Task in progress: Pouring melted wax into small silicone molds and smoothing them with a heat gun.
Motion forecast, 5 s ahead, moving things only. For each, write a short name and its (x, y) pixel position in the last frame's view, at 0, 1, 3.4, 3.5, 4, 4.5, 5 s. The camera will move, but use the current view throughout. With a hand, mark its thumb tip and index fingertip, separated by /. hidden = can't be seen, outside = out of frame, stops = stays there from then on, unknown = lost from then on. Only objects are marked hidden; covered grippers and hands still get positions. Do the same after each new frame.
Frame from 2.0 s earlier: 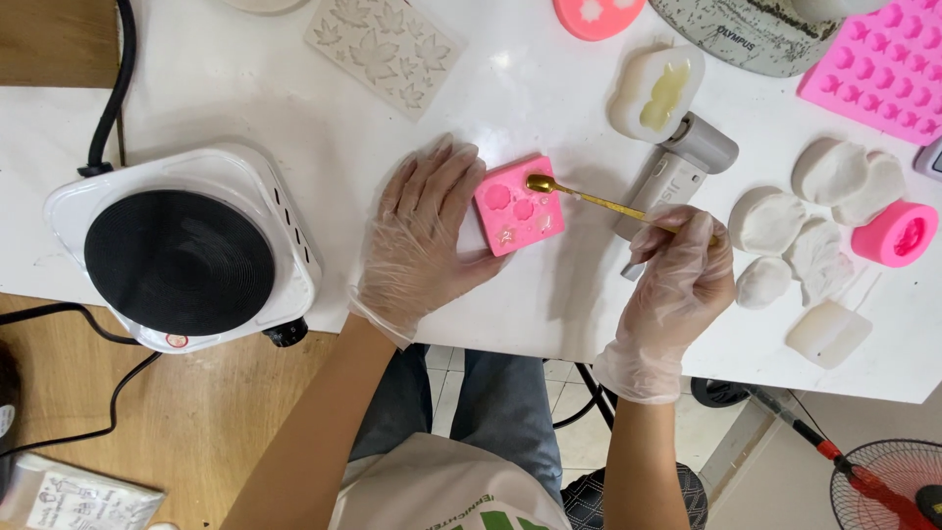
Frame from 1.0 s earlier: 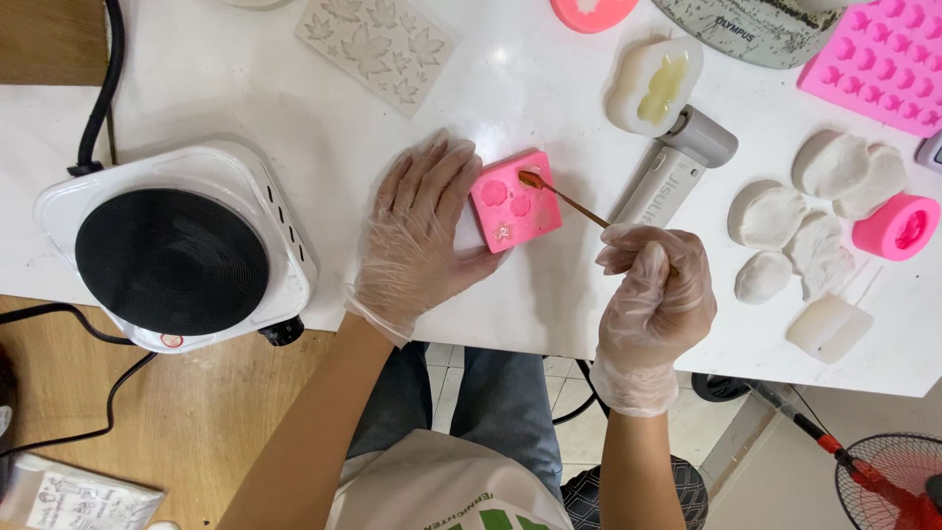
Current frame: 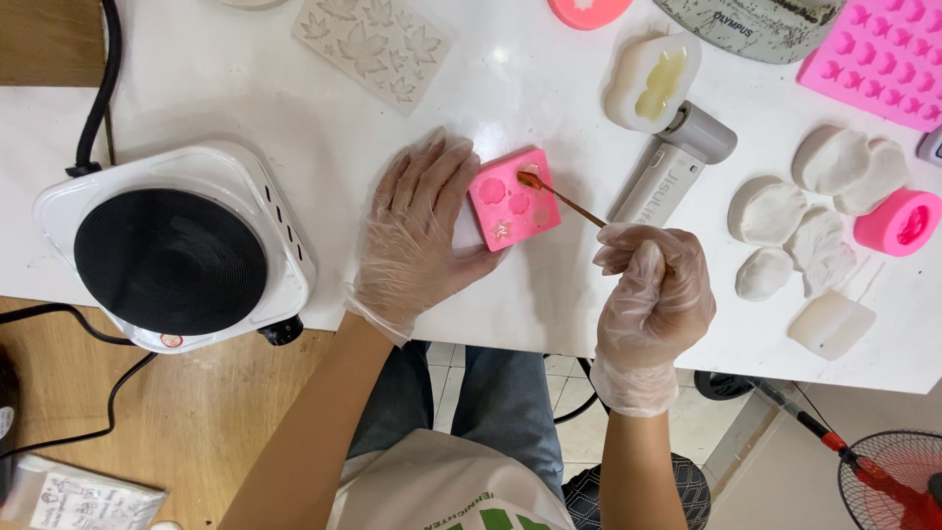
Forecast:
long gold spoon: (589, 215) (593, 213) hidden outside (587, 235) stops
left hand: (505, 234)/(476, 155) (504, 231)/(474, 153) (488, 247)/(463, 178) (490, 242)/(467, 176) (493, 251)/(472, 176) (496, 246)/(474, 175) (496, 244)/(475, 175)

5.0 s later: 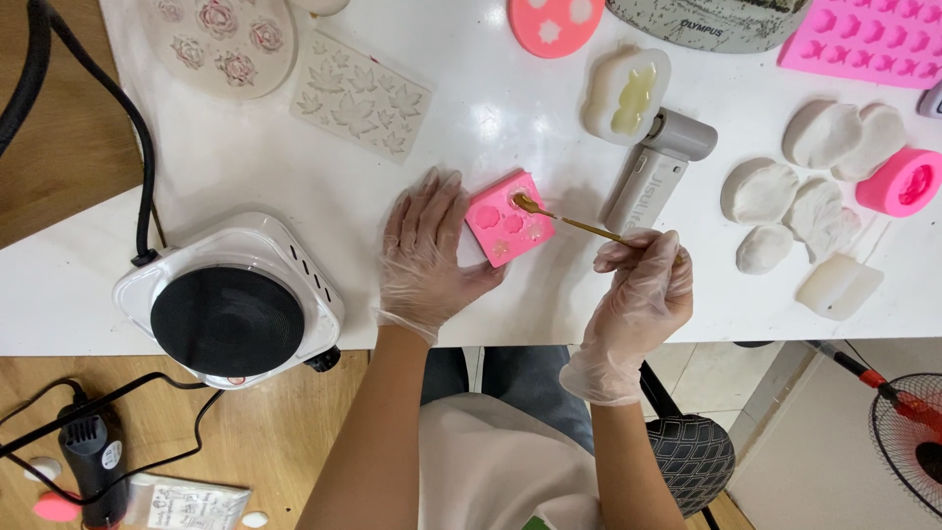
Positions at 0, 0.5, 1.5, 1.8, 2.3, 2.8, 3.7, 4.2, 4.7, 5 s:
long gold spoon: (587, 227) (592, 221) (591, 235) (610, 224) (587, 230) (585, 224) (585, 225) (685, 269) hidden hidden
right hand: (675, 233)/(642, 244) (679, 226)/(644, 236) (681, 245)/(643, 259) (696, 246)/(652, 250) (643, 259)/(609, 260) (638, 263)/(606, 259) (636, 238)/(597, 251) (775, 266)/(763, 286) unknown

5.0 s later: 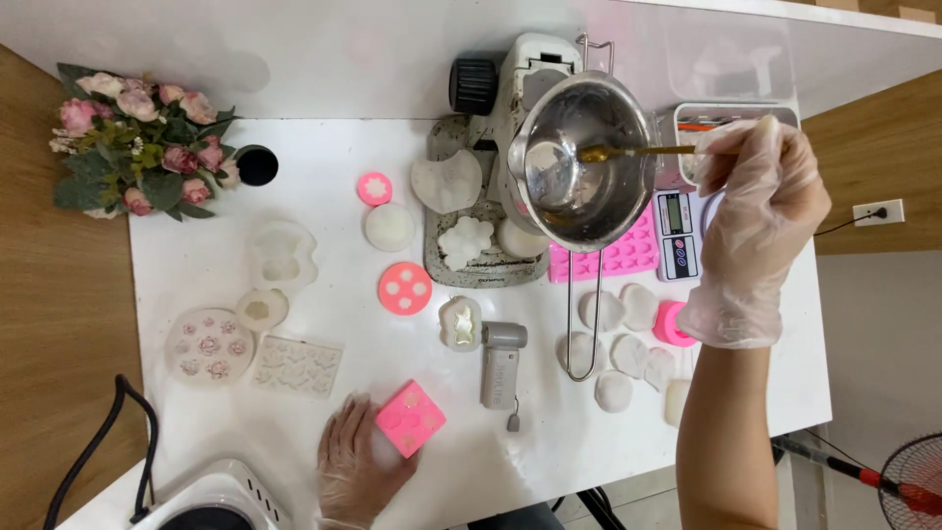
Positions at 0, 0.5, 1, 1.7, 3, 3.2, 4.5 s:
long gold spoon: (665, 150) (630, 190) (689, 283) (481, 389) (454, 415) stops
left hand: (414, 440)/(371, 405) (416, 447)/(373, 407) (415, 431)/(372, 397) (420, 416)/(372, 375) (417, 409)/(371, 375) stops
right hand: (760, 123)/(716, 152) (718, 140)/(695, 171) (759, 289)/(746, 300) (531, 373)/(516, 385) (488, 414)/(479, 422) stops

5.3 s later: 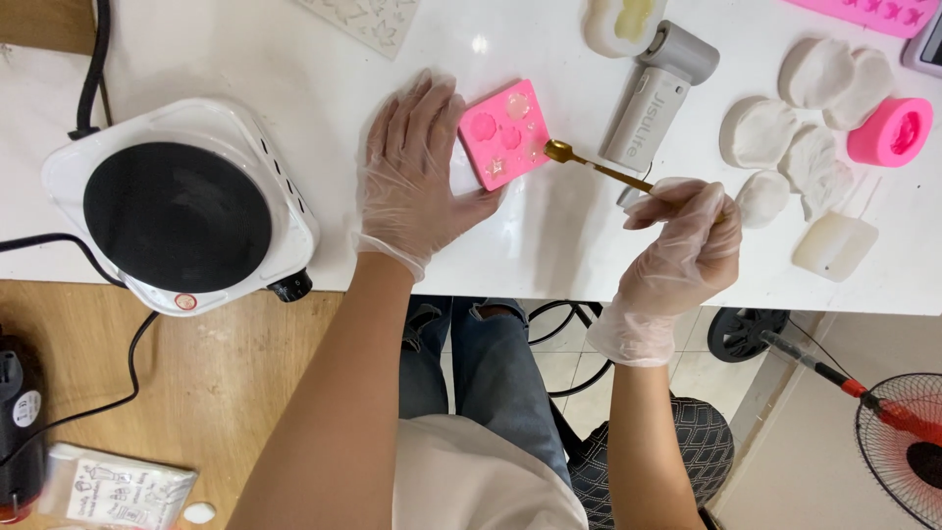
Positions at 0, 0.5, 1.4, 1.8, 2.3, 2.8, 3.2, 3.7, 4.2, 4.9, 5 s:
long gold spoon: (621, 177) (611, 181) (596, 180) (596, 179) (602, 177) (606, 177) (629, 188) outside outside outside outside
left hand: (505, 176)/(455, 86) (501, 171)/(462, 92) (501, 177)/(463, 98) (500, 179)/(462, 98) (498, 178)/(464, 96) (498, 183)/(465, 99) (496, 186)/(466, 103) (497, 191)/(464, 107) (487, 196)/(460, 114) (487, 203)/(459, 127) (485, 201)/(456, 128)
right hand: (718, 190)/(672, 200) (686, 194)/(663, 207) (625, 188)/(620, 205) (632, 190)/(622, 214) (642, 190)/(631, 205) (650, 188)/(618, 212) (729, 206)/(669, 215) outside unknown

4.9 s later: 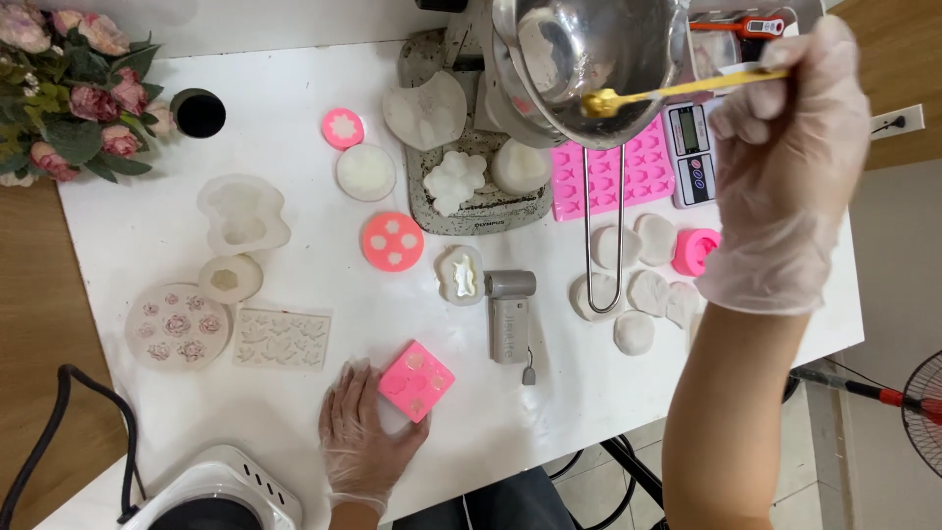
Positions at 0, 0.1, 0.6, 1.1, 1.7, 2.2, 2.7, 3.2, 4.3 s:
long gold spoon: (692, 87) (737, 125) (515, 358) (459, 378) (440, 401) (437, 403) (430, 408) (428, 410) (469, 379)
left hand: (420, 406)/(373, 371) (417, 406)/(371, 374) (426, 381)/(374, 343) stops
right hand: (817, 28)/(792, 67) (885, 95)/(830, 113) (573, 330)/(563, 355) (520, 363)/(497, 375) (488, 409)/(467, 415) (470, 421)/(463, 418) (456, 428)/(455, 427) (454, 426)/(454, 427) (530, 370)/(507, 378)

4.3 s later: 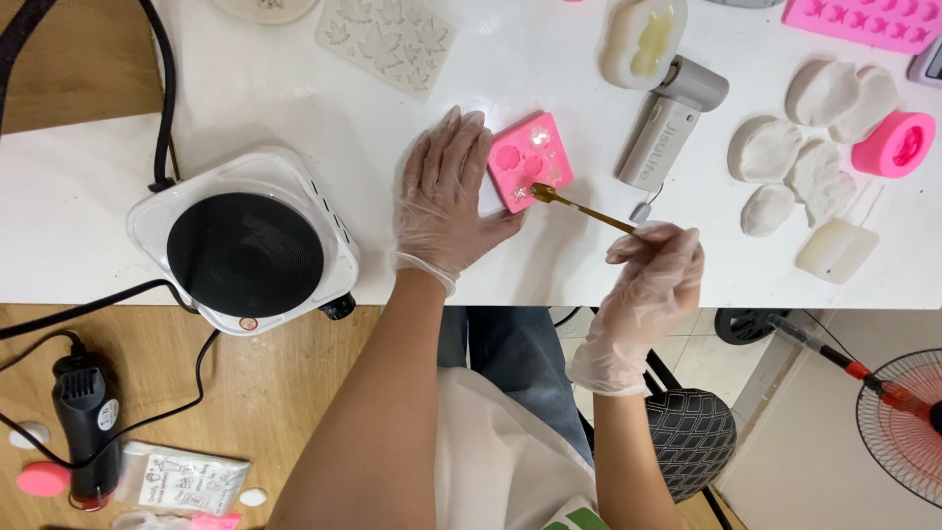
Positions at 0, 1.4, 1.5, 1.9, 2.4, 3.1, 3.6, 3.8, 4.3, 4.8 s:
long gold spoon: (601, 218) outside outside outside outside (618, 213) (610, 185) (595, 195) (578, 210) (564, 224)
left hand: (525, 204)/(488, 129) (517, 212)/(494, 150) (520, 216)/(495, 149) (517, 213)/(493, 149) (521, 207)/(490, 145) (520, 213)/(485, 129) (520, 202)/(482, 127) stops

